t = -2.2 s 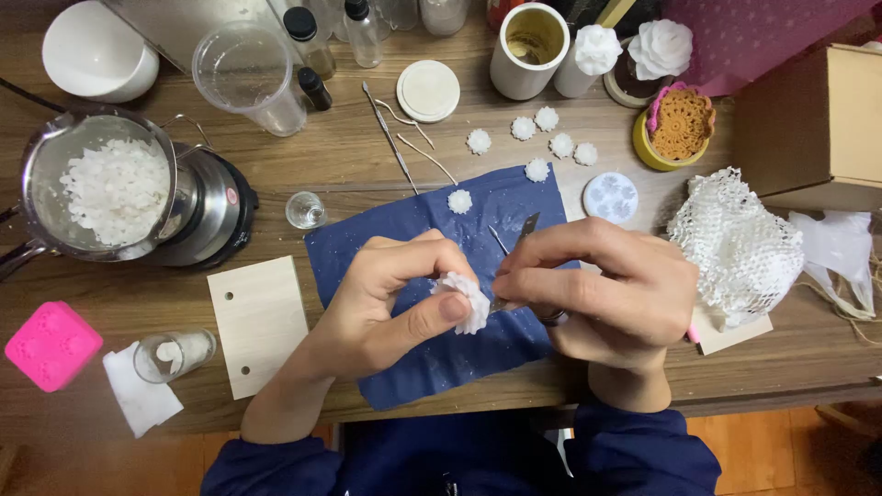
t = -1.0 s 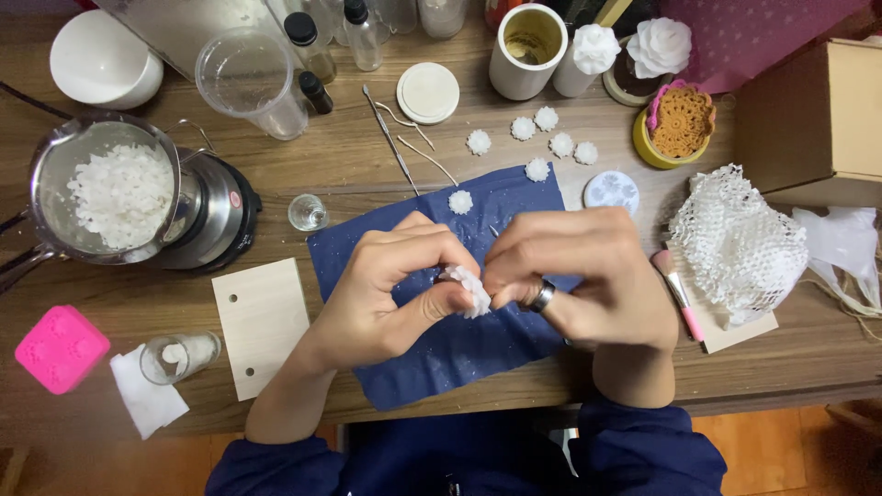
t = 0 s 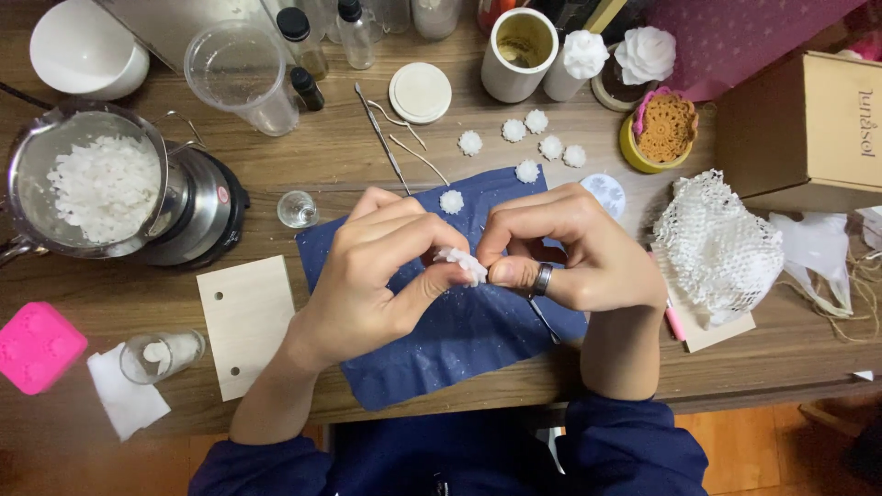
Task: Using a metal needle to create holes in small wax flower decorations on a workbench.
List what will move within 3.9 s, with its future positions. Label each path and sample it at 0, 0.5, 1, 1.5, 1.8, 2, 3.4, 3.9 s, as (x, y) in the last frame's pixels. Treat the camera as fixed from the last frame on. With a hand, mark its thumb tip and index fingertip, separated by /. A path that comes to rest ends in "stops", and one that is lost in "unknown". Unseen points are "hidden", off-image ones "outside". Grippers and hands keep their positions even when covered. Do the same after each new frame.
white wax flower: (464, 265) (452, 249) (428, 292) (424, 332) (442, 258) (457, 266) (460, 286) (457, 272)
left hand: (475, 269)/(457, 268) (460, 249)/(453, 241) (432, 293)/(446, 296) (411, 342)/(427, 306) (446, 258)/(450, 272) (471, 286)/(478, 284) (458, 276)/(464, 306) (457, 273)/(461, 276)
right hand: (487, 276)/(491, 281) (500, 273)/(506, 277) (497, 273)/(494, 272) (506, 262)/(486, 224) (530, 248)/(520, 259) (541, 241)/(510, 260) (532, 249)/(492, 272) (515, 277)/(484, 281)

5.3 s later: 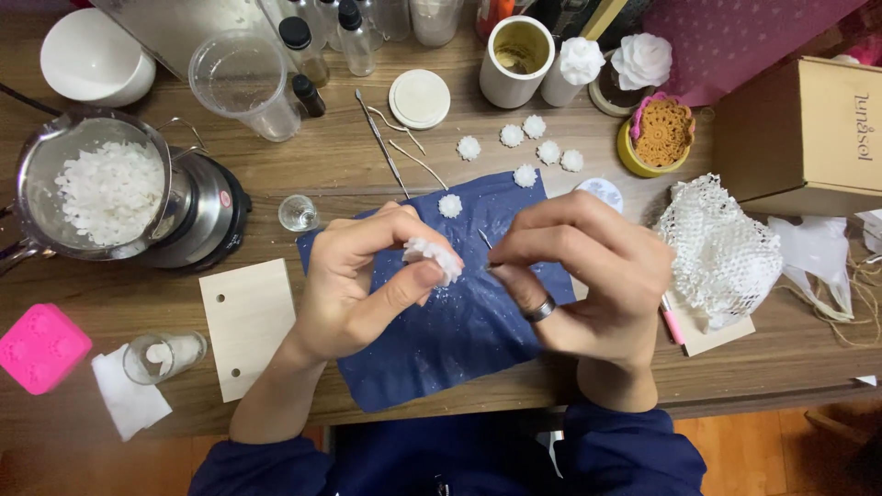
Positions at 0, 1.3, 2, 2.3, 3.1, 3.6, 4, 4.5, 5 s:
white wax flower: (433, 259) (374, 336) (348, 354) (347, 343) (446, 313) (448, 318) (449, 322) (453, 315) (456, 297)
flat metal craft blade: hidden (526, 287) hidden hidden (516, 284) (473, 328) (473, 331) hidden hidden
left hand: (446, 267)/(452, 268) (356, 336)/(481, 194) (346, 353)/(471, 190) (343, 349)/(468, 197) (451, 303)/(438, 336) (448, 306)/(438, 335) (445, 310)/(444, 340) (450, 312)/(453, 326) (465, 300)/(455, 304)
right hand: (492, 254)/(494, 257) (559, 342)/(532, 327) (515, 364)/(473, 316) (537, 328)/(509, 329) (536, 285)/(504, 305) (491, 313)/(469, 310) (489, 312)/(472, 311) (476, 296)/(477, 323) (477, 301)/(474, 308)

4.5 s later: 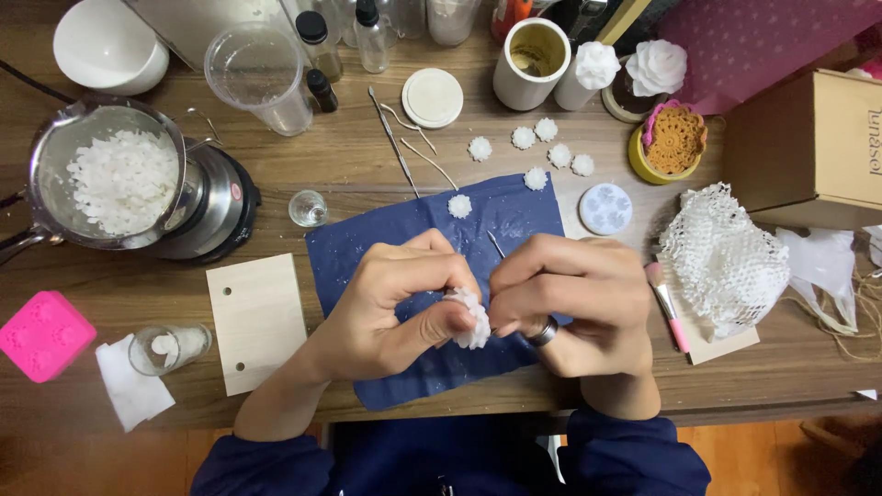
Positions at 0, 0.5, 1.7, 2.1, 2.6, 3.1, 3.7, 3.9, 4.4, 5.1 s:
white wax flower: (470, 318) (472, 300) (459, 303) (465, 290) (445, 262) (446, 270) (445, 247) (439, 235) (445, 226) (456, 222)
left hand: (470, 315)/(468, 329) (483, 303)/(470, 307) (462, 287)/(453, 318) (465, 285)/(465, 288) (450, 255)/(443, 267) (448, 260)/(446, 276) (444, 242)/(465, 207) (432, 222)/(464, 203) (475, 260)/(461, 198) (481, 243)/(467, 186)
right hand: (494, 300)/(493, 327) (495, 305)/(489, 312) (524, 267)/(489, 293) (518, 291)/(485, 298) (524, 280)/(489, 292) (536, 254)/(484, 268) (557, 253)/(513, 264) (581, 263)/(526, 245) (573, 246)/(524, 241) (578, 245)/(526, 244)

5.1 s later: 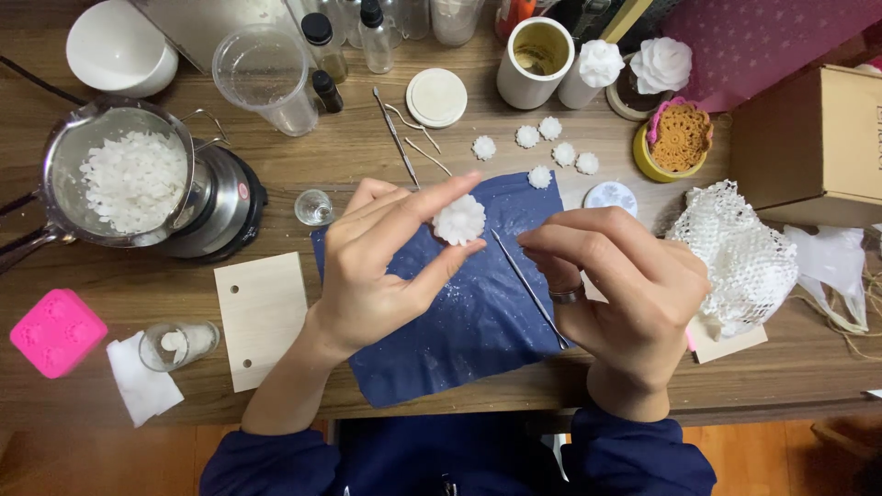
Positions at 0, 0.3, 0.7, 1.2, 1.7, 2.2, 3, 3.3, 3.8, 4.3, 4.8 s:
white wax flower: (459, 219) (461, 220) (469, 232) (478, 241) (478, 254) (482, 258) (487, 265) (480, 251) (486, 263) (485, 272) (487, 277)
flat metal craft blade: hidden hidden hidden hidden hidden (555, 243) (576, 248) (565, 229) (559, 239) (562, 251) (564, 256)
left hand: (484, 239)/(470, 183) (480, 240)/(466, 181) (482, 252)/(455, 210) (485, 269)/(474, 211) (488, 288)/(473, 221) (491, 273)/(482, 226) (501, 279)/(484, 236) (474, 254)/(481, 224) (483, 264)/(482, 234) (479, 277)/(479, 242) (482, 278)/(484, 246)
right hand: (581, 241)/(529, 240) (558, 222)/(530, 242) (571, 226)/(531, 239) (581, 223)/(542, 232) (572, 239)/(524, 244) (553, 313)/(524, 266) (552, 302)/(557, 269) (581, 251)/(538, 257) (563, 330)/(529, 270) (539, 299)/(530, 278) (543, 305)/(533, 283)

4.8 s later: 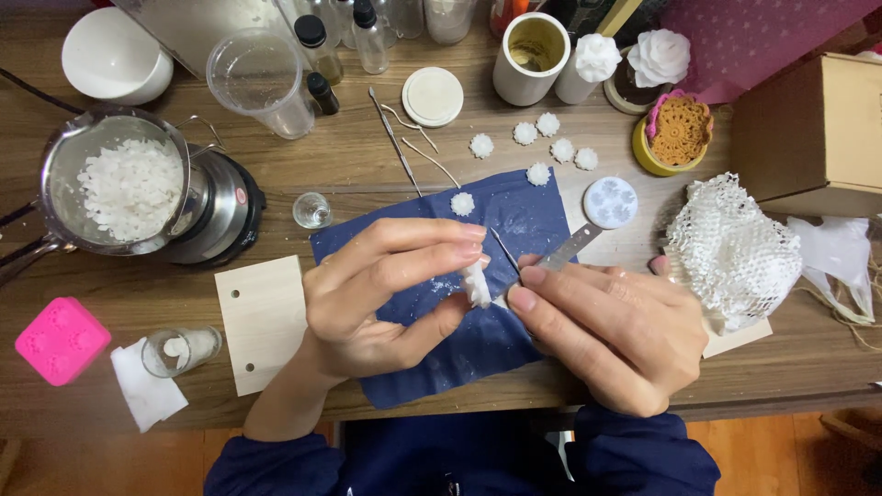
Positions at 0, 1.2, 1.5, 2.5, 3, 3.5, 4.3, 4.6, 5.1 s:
white wax flower: (475, 282) (489, 294) (463, 258) (464, 257) (469, 272) (468, 263) hidden hidden hidden
left hand: (471, 282)/(471, 251) (488, 296)/(482, 270) (457, 260)/(463, 233) (467, 273)/(395, 210) (478, 292)/(446, 239) (469, 276)/(417, 248) (407, 257)/(427, 238) (415, 232)/(438, 208) (450, 206)/(461, 186)
right hand: (534, 309)/(524, 287) (534, 310)/(546, 302) (568, 275)/(538, 248) (537, 281)/(511, 289) (522, 290)/(509, 300) (560, 257)/(527, 274) (572, 126)/(579, 131) (577, 131)/(576, 135) (574, 133)/(574, 137)

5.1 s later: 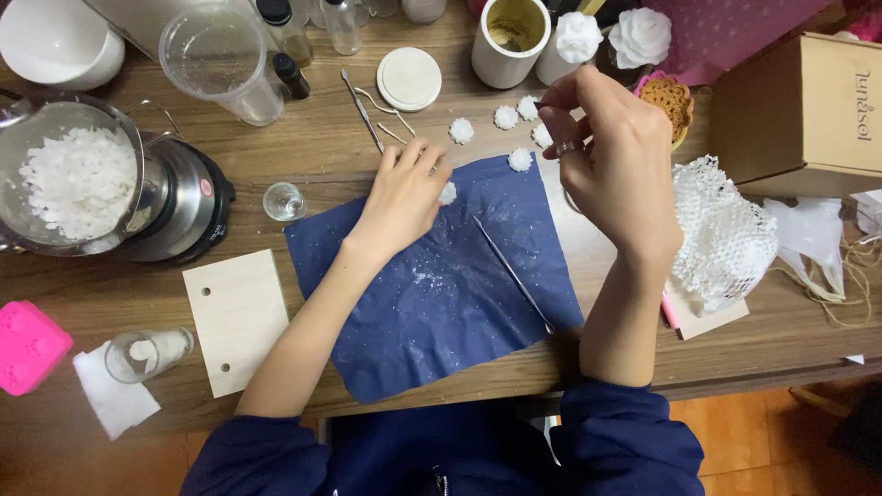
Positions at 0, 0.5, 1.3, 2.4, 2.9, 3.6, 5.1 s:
white wax flower: (446, 193) (474, 195) (427, 274) (441, 320) (445, 327) (458, 337) (460, 372)
flat metal craft blade: hidden hidden (520, 244) (507, 286) (511, 292) (515, 293) (517, 317)
left hand: (431, 194)/(441, 172) (477, 203)/(474, 181) (442, 276)/(435, 264) (444, 319)/(447, 296) (457, 328)/(454, 306) (475, 343)/(477, 328) (456, 366)/(486, 340)
right hand: (556, 115)/(556, 118) (542, 139)/(536, 157) (512, 295)/(498, 266) (506, 335)/(502, 317) (511, 336)/(503, 327) (520, 346)/(510, 334) (519, 367)/(513, 365)

